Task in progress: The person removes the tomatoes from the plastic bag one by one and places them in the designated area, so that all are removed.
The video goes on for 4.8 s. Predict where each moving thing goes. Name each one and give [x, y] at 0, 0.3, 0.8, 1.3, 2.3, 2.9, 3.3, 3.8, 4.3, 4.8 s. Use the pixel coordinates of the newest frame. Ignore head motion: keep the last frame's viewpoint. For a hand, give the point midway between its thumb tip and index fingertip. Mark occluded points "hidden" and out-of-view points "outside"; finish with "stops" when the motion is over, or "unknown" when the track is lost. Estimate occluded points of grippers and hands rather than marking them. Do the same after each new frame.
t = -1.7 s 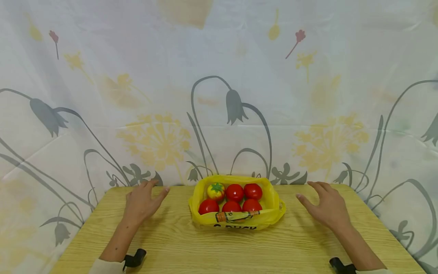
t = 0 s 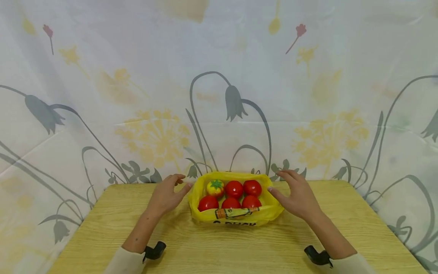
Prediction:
left hand: [191, 180] [195, 180] [200, 178] [203, 178] [203, 181] stops
right hand: [274, 180] [268, 180] [257, 180] [249, 183] [252, 198] [250, 203] [248, 205] [248, 205] [249, 200] [251, 193]

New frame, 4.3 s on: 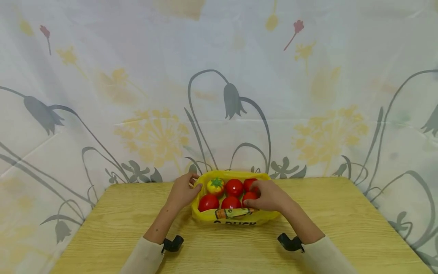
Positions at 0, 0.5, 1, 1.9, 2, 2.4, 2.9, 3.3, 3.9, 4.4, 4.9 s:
red tomato with yellowish patch: [251, 199] [252, 196] [254, 192] [263, 182] [264, 181] [270, 178] [275, 176] [280, 175] [285, 175] [286, 177] [289, 178]
right hand: [249, 199] [251, 191] [253, 187] [262, 176] [264, 175] [269, 173] [274, 170] [280, 168] [284, 169] [286, 171] [290, 173]

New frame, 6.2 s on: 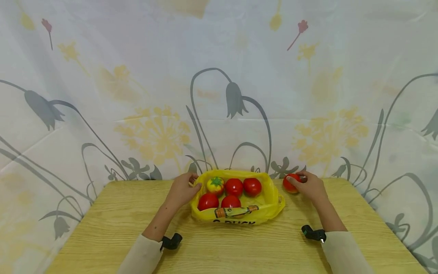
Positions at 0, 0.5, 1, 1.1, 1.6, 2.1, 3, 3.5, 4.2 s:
right hand: [294, 176] [294, 177] [293, 171] [293, 170] [289, 165] [280, 166] [262, 171] [253, 175] [241, 186]

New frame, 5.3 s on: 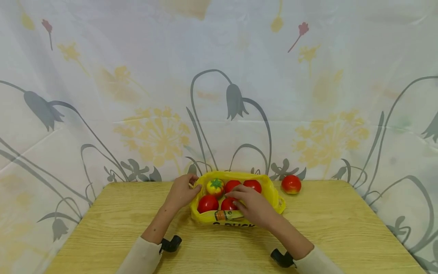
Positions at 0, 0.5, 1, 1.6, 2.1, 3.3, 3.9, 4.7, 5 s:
glossy red tomato: [229, 205] [230, 207] [231, 208] [231, 208] [230, 209] [237, 198] [244, 191] [255, 182] [258, 179]
right hand: [231, 200] [232, 204] [231, 208] [230, 210] [229, 210] [235, 200] [243, 191] [253, 182] [257, 180]

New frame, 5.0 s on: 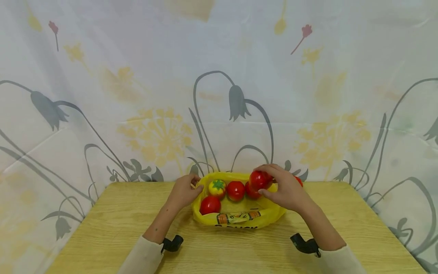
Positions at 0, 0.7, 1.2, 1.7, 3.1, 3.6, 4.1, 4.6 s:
glossy red tomato: [260, 180] [269, 176] [277, 174] [283, 172] [300, 171] [305, 171] [310, 173] [313, 175]
right hand: [259, 181] [267, 177] [276, 174] [282, 172] [297, 170] [302, 171] [307, 172] [311, 173]

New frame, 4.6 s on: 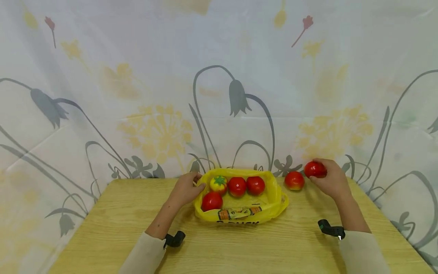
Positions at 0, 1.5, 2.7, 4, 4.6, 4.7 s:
glossy red tomato: [315, 170] [317, 179] stops
right hand: [312, 169] [314, 178] [314, 169] [284, 162] [266, 168] [262, 170]

